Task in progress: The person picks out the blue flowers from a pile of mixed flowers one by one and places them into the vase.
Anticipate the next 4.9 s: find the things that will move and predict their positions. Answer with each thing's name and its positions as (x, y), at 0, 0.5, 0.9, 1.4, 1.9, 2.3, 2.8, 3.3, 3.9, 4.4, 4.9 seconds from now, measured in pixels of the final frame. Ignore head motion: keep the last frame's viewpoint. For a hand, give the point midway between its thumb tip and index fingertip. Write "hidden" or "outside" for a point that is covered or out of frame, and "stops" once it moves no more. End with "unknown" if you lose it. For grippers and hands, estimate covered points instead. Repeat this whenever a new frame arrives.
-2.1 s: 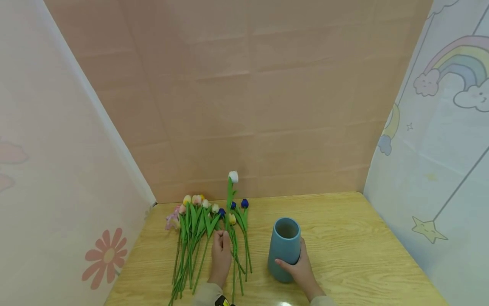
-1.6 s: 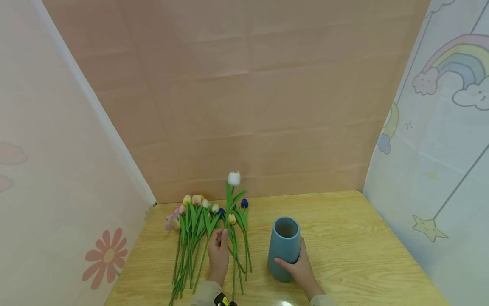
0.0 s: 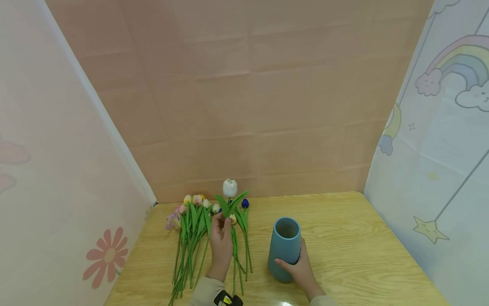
white tulip: (230, 188) (240, 196) (191, 208) (215, 233) (285, 220) (305, 223) stops
left hand: (231, 220) (237, 220) (231, 215) (257, 227) (288, 235) (284, 234) (248, 219) (233, 238) (243, 264) stops

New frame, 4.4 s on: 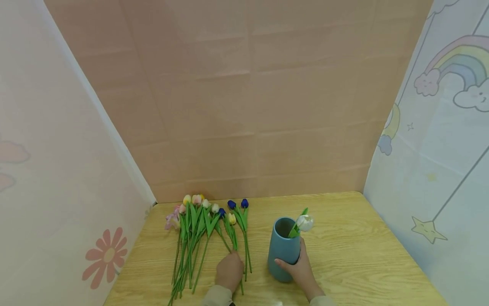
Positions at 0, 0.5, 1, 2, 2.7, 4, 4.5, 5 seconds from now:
pale yellow tulip: (232, 219) (232, 217) (235, 217) (218, 194) (217, 212) stops
left hand: (241, 265) (242, 267) (241, 265) (223, 244) (208, 251) (239, 258) (234, 254) (228, 246)

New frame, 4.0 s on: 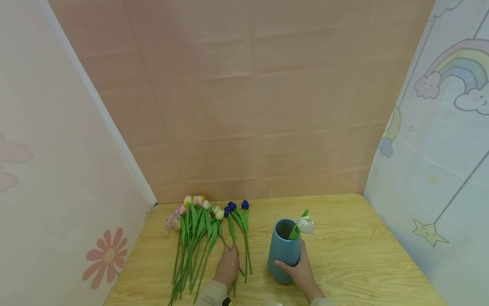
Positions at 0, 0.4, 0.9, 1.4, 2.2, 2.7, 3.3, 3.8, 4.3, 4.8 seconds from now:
blue tulip: (228, 211) (228, 211) (231, 213) (223, 202) (215, 176) (238, 172) (203, 179) (186, 207) (241, 204) (263, 205)
left hand: (239, 259) (234, 255) (229, 247) (222, 241) (226, 221) (243, 216) (239, 216) (243, 220) (275, 230) (285, 232)

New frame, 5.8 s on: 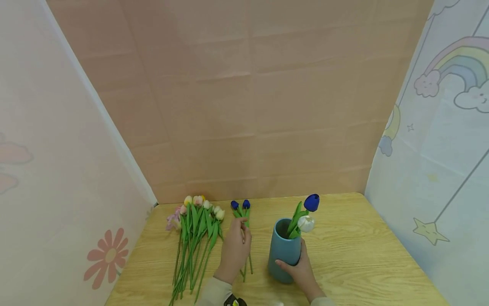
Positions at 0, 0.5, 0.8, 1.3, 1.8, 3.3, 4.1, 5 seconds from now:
blue tulip: (235, 205) (235, 205) (235, 205) (233, 205) (231, 206) (235, 204) (239, 210) (235, 218)
left hand: (252, 227) (236, 249) (238, 262) (249, 268) (251, 271) (238, 254) (235, 252) (232, 253)

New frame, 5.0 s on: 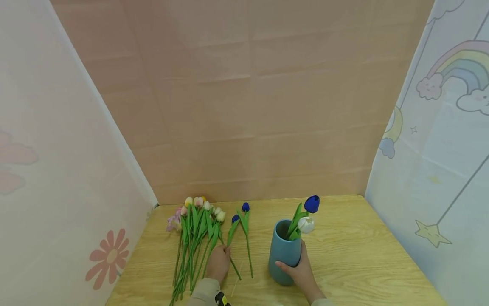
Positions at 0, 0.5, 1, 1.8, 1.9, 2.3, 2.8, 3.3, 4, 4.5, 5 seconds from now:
blue tulip: (235, 219) (236, 221) (242, 208) (226, 178) (223, 181) (212, 221) (254, 273) (288, 259) (290, 242) (291, 232) (295, 233)
left hand: (232, 254) (227, 249) (230, 237) (236, 216) (236, 215) (237, 222) (274, 239) (287, 241) (288, 241) (284, 237) (270, 233)

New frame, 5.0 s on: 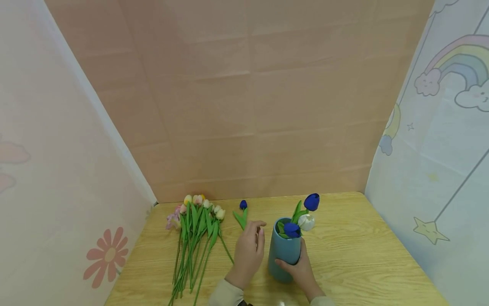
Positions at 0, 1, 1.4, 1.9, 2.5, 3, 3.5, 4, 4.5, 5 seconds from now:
blue tulip: (244, 205) (244, 205) (244, 205) (242, 207) (245, 214) (246, 214) (242, 210) (226, 185) (227, 186) (216, 177)
left hand: (269, 231) (257, 248) (251, 265) (250, 275) (253, 272) (248, 259) (246, 250) (242, 227) (248, 226) (247, 218)

